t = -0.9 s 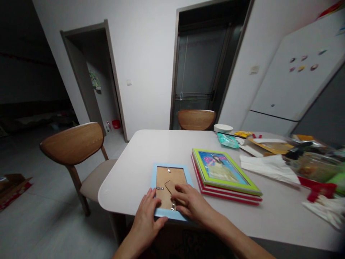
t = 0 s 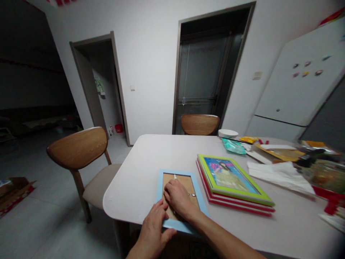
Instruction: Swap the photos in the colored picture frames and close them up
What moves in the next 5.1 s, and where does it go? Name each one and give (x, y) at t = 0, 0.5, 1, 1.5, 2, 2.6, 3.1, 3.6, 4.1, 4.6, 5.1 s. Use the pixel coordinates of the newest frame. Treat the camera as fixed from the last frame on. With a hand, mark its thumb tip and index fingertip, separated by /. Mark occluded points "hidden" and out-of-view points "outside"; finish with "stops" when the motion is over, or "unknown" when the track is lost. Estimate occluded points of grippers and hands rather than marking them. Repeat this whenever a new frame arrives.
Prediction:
light blue picture frame: (180, 199) (182, 201) (183, 203) (179, 204) (163, 192) (168, 185) (169, 200) (172, 198) (173, 201) (177, 200) (181, 200)
brown backing board with stand: (180, 198) (181, 201) (183, 203) (178, 202) (174, 194) (167, 182) (170, 199) (173, 195) (146, 188) (139, 197) (133, 198)
cream printed paper insert: hidden hidden hidden hidden hidden hidden hidden hidden (177, 196) (177, 196) (180, 190)
left hand: (171, 231)/(171, 222) (173, 232)/(173, 217) (172, 235)/(172, 221) (180, 242)/(184, 223) (166, 207)/(156, 191) (178, 208)/(175, 188) (176, 234)/(180, 214) (167, 226)/(164, 202) (134, 191)/(133, 183) (126, 200)/(126, 189) (190, 220)/(190, 193)
right hand: (166, 191)/(166, 194) (177, 179)/(175, 177) (196, 192)/(192, 195) (193, 197)/(188, 188) (176, 210)/(172, 195) (183, 203)/(175, 185) (197, 207)/(194, 194) (185, 205)/(180, 193) (184, 197)/(181, 187) (199, 198)/(196, 183) (195, 190)/(198, 170)

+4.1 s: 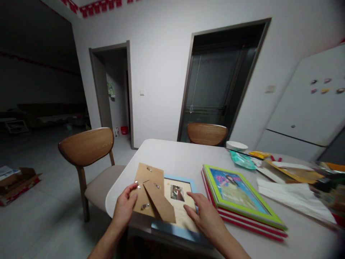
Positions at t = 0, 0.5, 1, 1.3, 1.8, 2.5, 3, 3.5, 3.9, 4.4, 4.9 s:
light blue picture frame: (178, 206) (181, 207) (189, 206) (187, 211) (185, 215) (188, 216) stops
brown backing board with stand: (151, 191) (142, 199) (139, 199) stops
pink portrait photo: hidden hidden hidden (160, 194) (159, 205) (157, 197) hidden hidden hidden hidden hidden
cream printed paper insert: (180, 204) (180, 204) (184, 197) (173, 211) (155, 234) (160, 223) (172, 187) (195, 206) (188, 207) (185, 209) (180, 206)
left hand: (138, 193)/(137, 185) (128, 201)/(129, 190) (193, 230)/(194, 202) (154, 200)/(154, 188) (144, 217)/(141, 199) (151, 228)/(163, 207) (160, 189)/(159, 184) (177, 216)/(172, 196) (178, 234)/(177, 206) (185, 242)/(183, 223) (184, 235)/(184, 227)
right hand: (187, 206)/(185, 195) (202, 208)/(200, 192) (200, 199)/(204, 180) (206, 209)/(205, 192) (204, 216)/(202, 205) (171, 207)/(167, 194) (185, 197)/(176, 197) (207, 198)/(200, 194) (198, 198)/(194, 194) (193, 204)/(197, 202) (189, 206)/(187, 196)

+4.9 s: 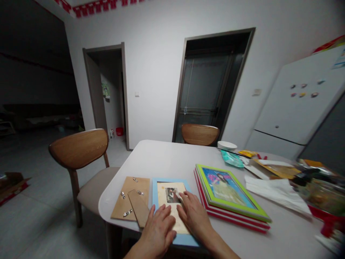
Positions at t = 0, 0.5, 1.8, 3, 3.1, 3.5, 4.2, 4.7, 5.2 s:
brown backing board with stand: (133, 199) (133, 199) (162, 199) (171, 206) (173, 208) (173, 208) (171, 205) stops
left hand: (176, 233)/(177, 225) outside/(174, 231) (162, 227)/(160, 206) (166, 233)/(167, 226) (165, 231)/(166, 228) (168, 238)/(165, 229) (171, 252)/(164, 229) stops
right hand: (182, 205)/(180, 195) (177, 210)/(172, 199) (178, 214)/(170, 203) (182, 212)/(178, 207) (183, 205)/(180, 202) (182, 203)/(179, 206) (171, 219)/(169, 213) (170, 215)/(166, 212) (164, 206)/(163, 206)

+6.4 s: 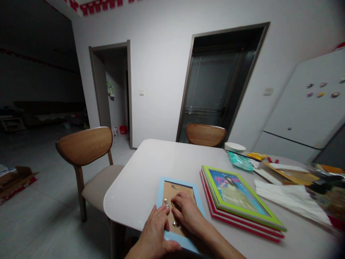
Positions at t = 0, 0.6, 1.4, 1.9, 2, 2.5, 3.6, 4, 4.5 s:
brown backing board with stand: (180, 209) (181, 210) (182, 212) (184, 214) (185, 215) (184, 213) stops
left hand: (179, 257)/(172, 233) (180, 257)/(172, 233) outside/(173, 234) outside/(173, 235) outside/(173, 235) outside/(174, 236) (176, 251)/(172, 237) stops
right hand: (174, 207)/(173, 208) (182, 218)/(180, 208) (191, 227)/(190, 219) (196, 214)/(191, 217) (195, 215)/(191, 217) (194, 234)/(192, 215) (184, 226)/(181, 227) (192, 248)/(183, 236) (182, 230)/(182, 239)

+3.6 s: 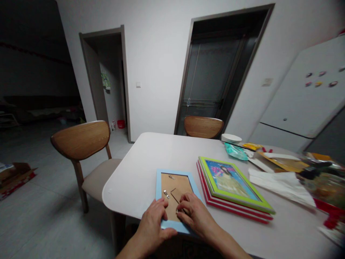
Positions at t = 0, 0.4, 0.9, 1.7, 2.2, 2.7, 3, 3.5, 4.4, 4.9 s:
light blue picture frame: (177, 199) (178, 198) (179, 199) (184, 205) (184, 205) (184, 205) (185, 206) (182, 201) (184, 203) (183, 205)
brown backing board with stand: (177, 197) (178, 198) (179, 198) (183, 204) (183, 204) (184, 204) (184, 204) (182, 199) (184, 202) (183, 203)
left hand: (172, 235)/(169, 222) (173, 235)/(169, 222) (172, 233)/(168, 221) (177, 242)/(172, 226) (177, 245)/(172, 227) (179, 244)/(175, 224) (178, 242)/(173, 224) (180, 240)/(173, 225) (177, 236)/(172, 224) (175, 237)/(171, 225)
right hand: (179, 212)/(177, 213) (187, 231)/(178, 221) (178, 216)/(178, 224) (180, 183)/(178, 187) (176, 177)/(178, 180) (177, 177)/(179, 179) (174, 183)/(175, 186) (169, 196)/(168, 199) (198, 196)/(196, 201) (196, 194)/(194, 198)

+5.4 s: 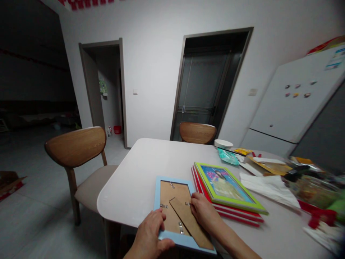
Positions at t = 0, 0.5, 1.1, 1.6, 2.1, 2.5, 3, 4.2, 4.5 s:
light blue picture frame: (178, 211) (168, 197) (192, 173) (229, 176) (228, 176) (224, 178) (223, 180) (171, 159) (171, 161)
brown backing board with stand: (178, 209) (168, 195) hidden hidden hidden hidden hidden hidden hidden
pink portrait photo: hidden hidden (193, 171) (229, 175) (229, 175) (225, 177) (222, 178) (171, 158) (171, 160)
stack of green and red picture frames: (225, 190) (225, 190) (225, 190) (225, 190) (230, 197) (226, 198) (227, 202) (172, 173) (171, 176)
left hand: (171, 245)/(169, 229) (173, 223)/(183, 215) (172, 164)/(162, 155) (219, 191)/(214, 182) (225, 195)/(210, 177) (224, 195)/(211, 180) (218, 206)/(207, 180) (161, 177)/(159, 167) (156, 174)/(153, 167)
right hand: (192, 202)/(191, 210) (204, 200)/(198, 194) (199, 182)/(193, 182) (240, 172)/(239, 175) (246, 186)/(241, 186) (243, 189)/(238, 186) (243, 192)/(233, 186) (181, 166)/(177, 164) (188, 165)/(184, 164)

